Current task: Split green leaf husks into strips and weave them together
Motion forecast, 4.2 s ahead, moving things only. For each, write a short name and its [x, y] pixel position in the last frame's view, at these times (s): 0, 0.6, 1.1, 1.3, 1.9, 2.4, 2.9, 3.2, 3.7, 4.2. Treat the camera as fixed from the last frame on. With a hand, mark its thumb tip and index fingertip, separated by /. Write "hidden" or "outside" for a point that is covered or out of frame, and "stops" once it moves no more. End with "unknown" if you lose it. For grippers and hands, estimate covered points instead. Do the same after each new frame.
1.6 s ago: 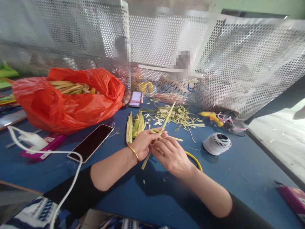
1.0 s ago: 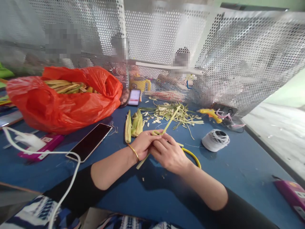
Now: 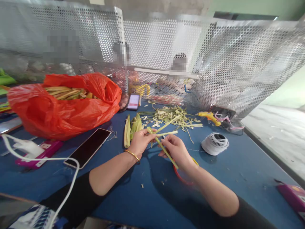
woven green leaf strips: [154, 135] [158, 137] [162, 139] [159, 136] [160, 136] [161, 137] [162, 138] [164, 144] [167, 148] [165, 154]
left hand: [160, 135]/[157, 132] [166, 138]/[160, 139] [168, 143]/[164, 144] [164, 138]/[161, 139] [163, 139]/[160, 140] [164, 140]/[160, 139] [161, 142]/[162, 142] [160, 145]/[163, 148] [163, 151]/[167, 153] [164, 160]/[158, 164]
right hand: [160, 140]/[162, 143] [165, 137]/[161, 140] [165, 139]/[166, 143] [174, 141]/[165, 137] [170, 131]/[168, 134] [167, 138]/[171, 147] [165, 141]/[169, 148] [165, 139]/[164, 141] [174, 131]/[175, 138] [169, 132]/[170, 139]

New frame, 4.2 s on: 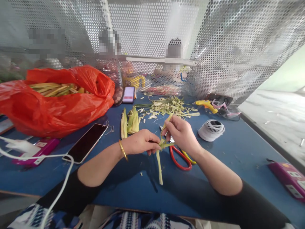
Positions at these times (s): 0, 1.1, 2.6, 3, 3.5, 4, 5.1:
woven green leaf strips: [162, 143] [163, 138] [153, 125] [153, 124] [152, 125] [156, 132] [163, 144]
left hand: [161, 149]/[155, 153] [166, 144]/[155, 149] [161, 125]/[155, 129] [159, 126]/[155, 129] [160, 127]/[153, 129] [164, 126]/[159, 135] [173, 145]/[169, 154]
right hand: [165, 122]/[166, 128] [164, 121]/[165, 127] [149, 145]/[151, 150] [150, 148]/[146, 149] [158, 134]/[163, 141] [159, 123]/[163, 128] [157, 130]/[164, 134]

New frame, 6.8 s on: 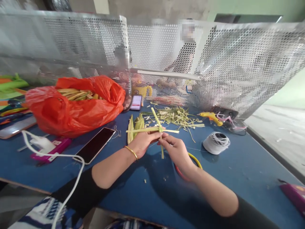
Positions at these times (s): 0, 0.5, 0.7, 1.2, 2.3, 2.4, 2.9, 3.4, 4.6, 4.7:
woven green leaf strips: [160, 129] [159, 130] [158, 130] [160, 131] [161, 142] [161, 142] [167, 147] [164, 144] [160, 132] [160, 132]
left hand: [166, 133]/[165, 130] [165, 133]/[163, 126] [165, 134]/[163, 127] [163, 133]/[161, 133] [166, 141]/[164, 146] [167, 142]/[165, 147] [172, 150]/[164, 161] [169, 135]/[170, 149] [166, 134]/[163, 130] [166, 134]/[163, 131]
right hand: [159, 140]/[158, 147] [159, 144]/[163, 153] [158, 145]/[162, 154] [167, 135]/[165, 134] [168, 130]/[170, 135] [175, 126]/[177, 126] [164, 137]/[169, 145] [178, 125]/[176, 132] [161, 143]/[163, 152] [161, 144]/[164, 152]

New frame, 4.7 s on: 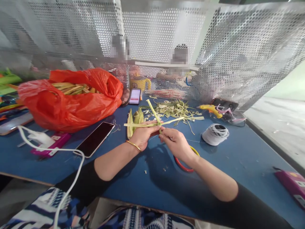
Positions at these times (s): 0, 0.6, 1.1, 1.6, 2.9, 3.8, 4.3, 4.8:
woven green leaf strips: [159, 125] [160, 130] [162, 125] [165, 127] [162, 132] [164, 142] [160, 129] [161, 131]
left hand: [165, 126]/[162, 123] [167, 129]/[163, 130] [166, 132]/[166, 123] [165, 130]/[169, 124] [163, 126]/[166, 132] [170, 137]/[169, 144] [161, 131]/[165, 125] [165, 128]/[164, 127]
right hand: [160, 136]/[163, 144] [168, 122]/[168, 127] [160, 129]/[164, 135] [166, 129]/[170, 137] [171, 123]/[170, 129] [167, 133]/[166, 135] [166, 131]/[166, 136] [163, 133]/[162, 136]

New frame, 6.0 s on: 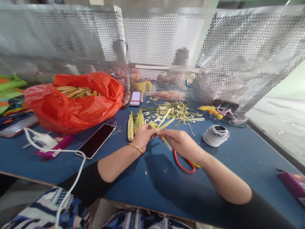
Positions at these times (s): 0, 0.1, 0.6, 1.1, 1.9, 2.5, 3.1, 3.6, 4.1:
woven green leaf strips: [157, 129] [157, 129] [164, 131] [163, 131] [162, 132] [164, 134] [165, 135] [164, 137] [168, 144]
left hand: [160, 129]/[158, 127] [161, 131]/[158, 129] [172, 137]/[168, 136] [166, 134]/[166, 133] [167, 136]/[159, 131] [167, 137]/[160, 133] [165, 140]/[161, 135] [164, 139]/[163, 136] [166, 147]/[166, 143]
right hand: [167, 137]/[157, 137] [165, 138]/[156, 140] [168, 130]/[168, 134] [177, 123]/[172, 133] [167, 129]/[170, 134] [169, 136]/[169, 139] [167, 136]/[168, 140] [165, 133]/[167, 132] [169, 137]/[171, 141]

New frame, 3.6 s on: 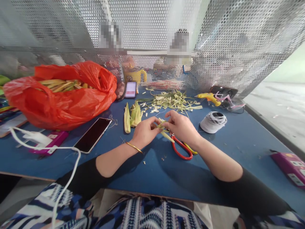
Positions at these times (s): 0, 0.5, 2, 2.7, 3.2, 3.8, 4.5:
woven green leaf strips: [162, 127] [166, 133] [163, 128] [155, 121] [155, 122] [152, 117] [155, 118]
left hand: [161, 130]/[161, 126] [164, 137]/[164, 133] [167, 129]/[168, 131] [162, 125]/[157, 127] [163, 120]/[159, 124] [159, 115]/[156, 118] [161, 118]/[155, 121]
right hand: [162, 123]/[164, 122] [166, 126]/[169, 130] [164, 117]/[165, 114] [151, 134]/[153, 135] [151, 138]/[153, 141] [154, 133]/[152, 126] [164, 123]/[170, 131]

